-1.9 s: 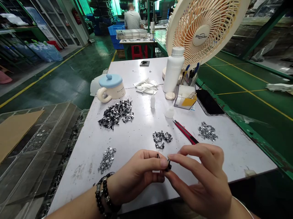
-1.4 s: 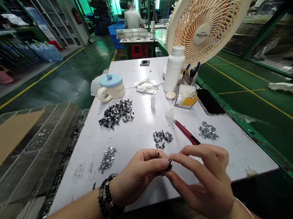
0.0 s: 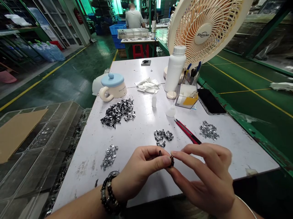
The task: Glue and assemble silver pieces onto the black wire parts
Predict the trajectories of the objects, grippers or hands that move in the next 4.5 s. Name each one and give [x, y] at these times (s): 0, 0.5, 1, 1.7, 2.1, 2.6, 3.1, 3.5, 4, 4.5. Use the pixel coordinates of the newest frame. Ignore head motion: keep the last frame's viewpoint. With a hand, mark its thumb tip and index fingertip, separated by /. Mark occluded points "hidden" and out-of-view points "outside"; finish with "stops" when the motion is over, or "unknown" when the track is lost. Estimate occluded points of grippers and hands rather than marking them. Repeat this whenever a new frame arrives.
left hand: [172, 158]/[171, 163] [171, 157]/[171, 160] [171, 159]/[170, 158] [171, 162]/[170, 162] [172, 163]/[173, 162] [171, 162]/[170, 160] [172, 166]/[171, 163] [171, 165]/[170, 161] [170, 164]/[167, 163] [170, 158]/[169, 161]

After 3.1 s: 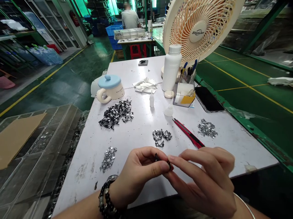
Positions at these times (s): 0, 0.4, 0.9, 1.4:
left hand: [168, 166]/[168, 163] [168, 165]/[167, 162] [167, 165]/[164, 164] [166, 158]/[165, 162]

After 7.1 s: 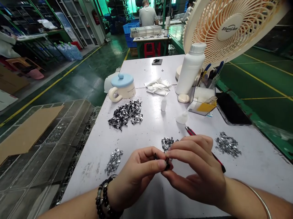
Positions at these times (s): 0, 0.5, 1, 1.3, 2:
black wire part with silver piece: [165, 163] [167, 166] [167, 167] [166, 165] [169, 158]
left hand: [168, 163]/[167, 163] [168, 165]/[165, 166] [169, 167]/[166, 167] [168, 164]/[164, 163] [165, 170]/[163, 149]
right hand: [166, 165]/[170, 159] [165, 168]/[170, 161] [165, 170]/[169, 161] [164, 168]/[169, 161] [174, 165]/[176, 154]

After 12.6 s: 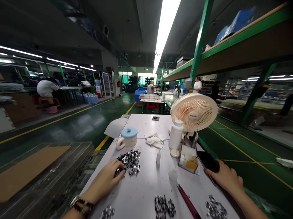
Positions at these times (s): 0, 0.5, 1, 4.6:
left hand: [125, 169]/[124, 170] [120, 170]/[118, 170] [117, 176]/[117, 177] unknown
right hand: [206, 167]/[214, 161] [222, 162]/[229, 159] [224, 163]/[227, 160] [175, 175]/[178, 169]

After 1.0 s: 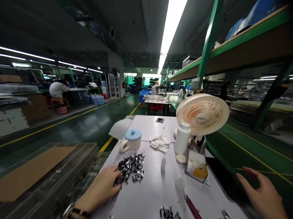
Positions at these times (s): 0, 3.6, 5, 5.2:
black wire part: [117, 181] hidden outside outside
white glue squeeze bottle: [179, 183] [183, 183] [197, 217] [196, 217]
right hand: [240, 173]/[242, 170] [183, 184]/[186, 178] [194, 214]/outside [194, 215]/outside

